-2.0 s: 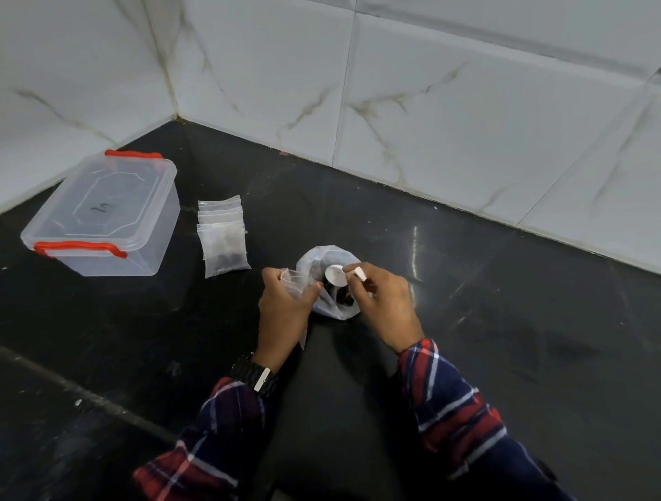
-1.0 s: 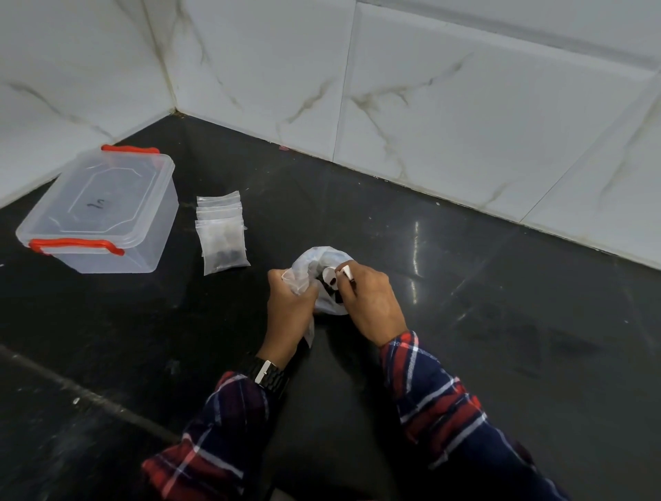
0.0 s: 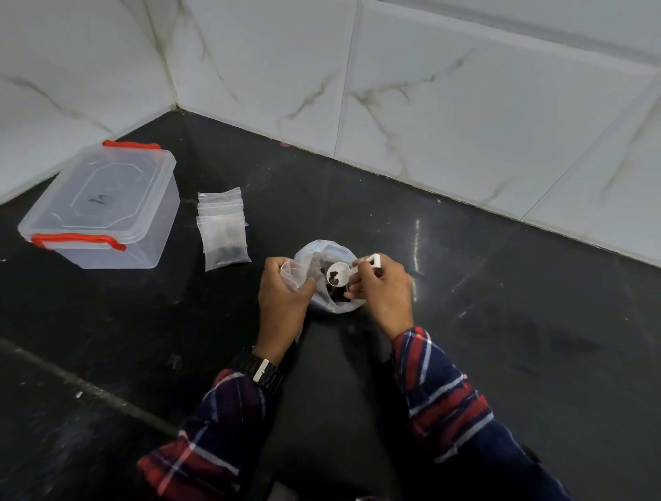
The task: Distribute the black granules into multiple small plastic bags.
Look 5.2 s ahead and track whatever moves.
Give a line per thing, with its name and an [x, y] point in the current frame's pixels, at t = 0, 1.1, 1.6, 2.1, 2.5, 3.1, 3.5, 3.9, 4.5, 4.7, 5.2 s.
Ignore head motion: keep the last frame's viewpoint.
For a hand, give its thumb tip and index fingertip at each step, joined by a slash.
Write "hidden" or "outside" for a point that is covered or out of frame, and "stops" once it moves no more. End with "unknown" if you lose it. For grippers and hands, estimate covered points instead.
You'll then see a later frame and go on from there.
white plastic measuring scoop: [343, 273] [325, 254] [340, 269] [336, 268] [336, 270] [335, 271] [339, 273] [342, 276] [343, 270] [344, 271] [338, 244]
left hand: [317, 275]/[297, 265] [322, 266]/[294, 258] [319, 276]/[293, 271] [324, 274]/[303, 268] [315, 283]/[299, 264] [310, 283]/[287, 273] [324, 285]/[291, 264] [309, 275]/[289, 263] [303, 270]/[284, 263] [307, 266]/[284, 261] [316, 274]/[283, 244]
right hand: [362, 264]/[354, 269] [343, 266]/[334, 252] [352, 273]/[342, 270] [343, 268]/[341, 279] [340, 266]/[343, 281] [350, 263]/[344, 272] [357, 266]/[348, 271] [362, 269]/[352, 273] [364, 263]/[354, 265] [362, 260]/[354, 267] [363, 238]/[350, 239]

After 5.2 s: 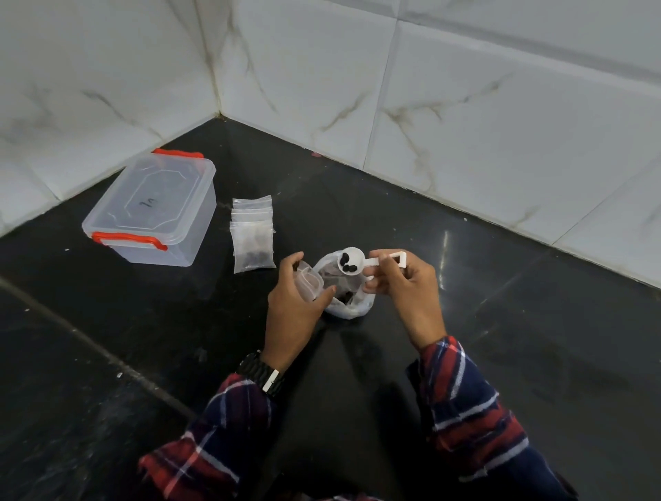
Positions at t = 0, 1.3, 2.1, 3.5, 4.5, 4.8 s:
white plastic measuring scoop: [357, 261] [327, 283] [327, 263] [349, 312] stops
small clear zip bag: [309, 282] [315, 288] [317, 287] [320, 301] [326, 290] [323, 289]
left hand: [334, 287]/[306, 256] [351, 283]/[329, 270] [336, 276]/[322, 266] [322, 276]/[319, 272] [303, 268]/[307, 272] [305, 264]/[311, 266]
right hand: [382, 257]/[370, 257] [349, 300]/[342, 278] [343, 283]/[335, 267] [338, 278]/[340, 278] [342, 263]/[344, 270] [333, 266]/[331, 270]

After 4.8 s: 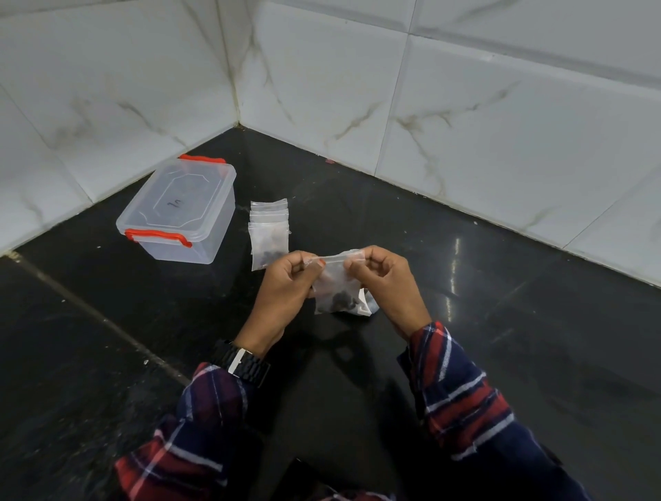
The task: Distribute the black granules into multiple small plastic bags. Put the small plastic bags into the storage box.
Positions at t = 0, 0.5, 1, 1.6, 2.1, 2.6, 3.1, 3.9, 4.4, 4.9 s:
white plastic measuring scoop: [362, 302] [362, 302] [362, 302] [362, 302] [362, 302] [362, 302] [360, 293] [358, 281] [383, 236] [379, 246]
small clear zip bag: [338, 283] [330, 293] [326, 289] [298, 280] [270, 255] stops
large plastic bag with blue zip: [364, 295] [364, 295] [364, 295] [364, 295] [364, 295] [364, 295] [320, 271] [357, 272] [344, 243] [347, 236]
left hand: [320, 259]/[326, 261] [328, 265]/[330, 272] [319, 258]/[318, 264] [278, 242]/[279, 240] [265, 267]/[263, 241] [261, 271]/[259, 251] [312, 269]/[312, 249] [326, 279]/[339, 264] [313, 261]/[315, 249] [315, 261]/[309, 261]
right hand: [348, 261]/[345, 265] [336, 267]/[335, 272] [338, 261]/[335, 266] [319, 271]/[328, 244] [295, 269]/[282, 238] [284, 271]/[282, 250] [340, 265]/[338, 258] [362, 288]/[368, 279] [387, 248]/[389, 251] [362, 259]/[359, 256]

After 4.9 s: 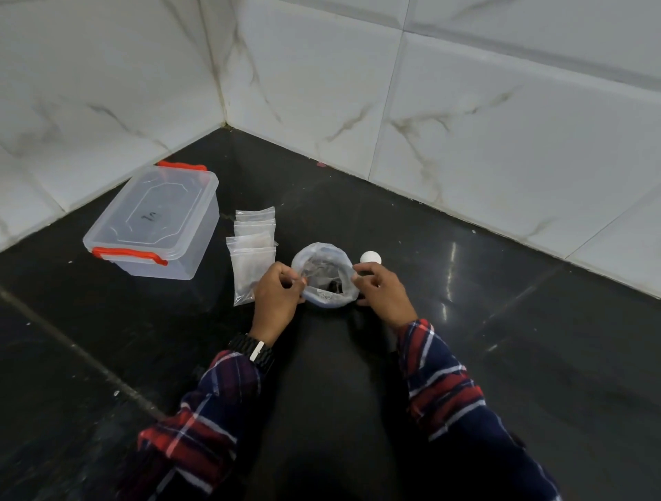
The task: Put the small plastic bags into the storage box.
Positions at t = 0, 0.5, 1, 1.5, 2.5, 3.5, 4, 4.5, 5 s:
large plastic bag with blue zip: [325, 276] [332, 280] [329, 290] [327, 286] [326, 292] [328, 291] [322, 284] stops
left hand: [303, 277]/[296, 277] [308, 273]/[307, 268] [303, 283]/[290, 282] [308, 287]/[293, 278] [281, 277]/[281, 285] [288, 274]/[281, 280] [299, 271]/[296, 257] [290, 269]/[291, 263] [287, 267]/[289, 261]
right hand: [353, 275]/[349, 272] [358, 287]/[357, 272] [369, 288]/[365, 285] [360, 278]/[355, 282] [365, 284]/[366, 287] [372, 279]/[379, 276] [363, 276]/[356, 274] [368, 279]/[374, 281] [367, 275]/[365, 271]

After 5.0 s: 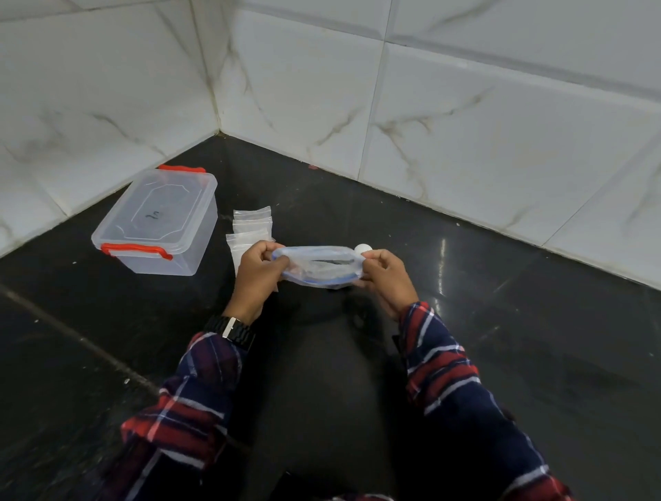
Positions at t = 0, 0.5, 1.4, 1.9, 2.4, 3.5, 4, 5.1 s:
large plastic bag with blue zip: [320, 267] [324, 265] [326, 266] [325, 266] [321, 259] [330, 258] stops
right hand: [361, 263]/[359, 259] [359, 263]/[365, 260] [365, 262]/[352, 258] [370, 261]/[366, 256] [360, 265]/[359, 250] [369, 262]/[370, 256] [379, 262]/[385, 263] [381, 260]/[386, 260]

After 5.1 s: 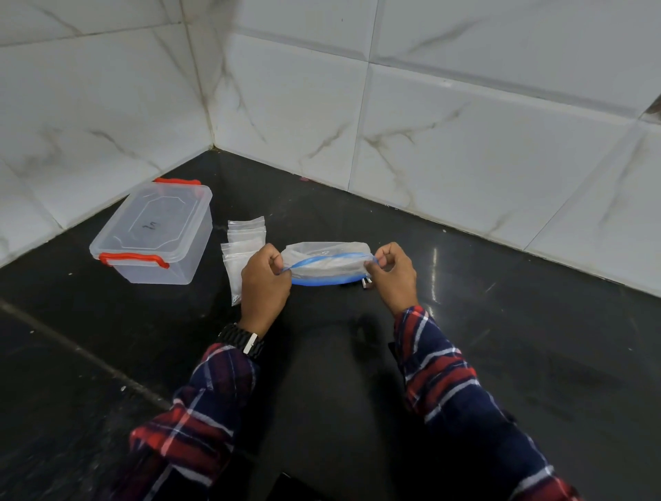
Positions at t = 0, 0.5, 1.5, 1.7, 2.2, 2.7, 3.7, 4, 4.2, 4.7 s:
large plastic bag with blue zip: [326, 263] [328, 261] [369, 300] [369, 305] [368, 308] [352, 299] [348, 284] [348, 280] [348, 278] [358, 273]
left hand: [283, 269]/[281, 268] [280, 265]/[283, 265] [289, 254]/[301, 252] [308, 290]/[319, 272] [318, 290]/[327, 286] [289, 283]/[297, 278] [317, 322]/[323, 313] [316, 316]/[314, 309] [318, 312]/[316, 305] [304, 306]/[307, 307]
right hand: [371, 264]/[375, 264] [381, 267]/[381, 263] [371, 247]/[361, 245] [362, 252]/[357, 250] [361, 250]/[357, 245] [393, 248]/[387, 246] [401, 303]/[386, 304] [392, 313]/[389, 301] [392, 317]/[392, 310] [422, 300]/[424, 293]

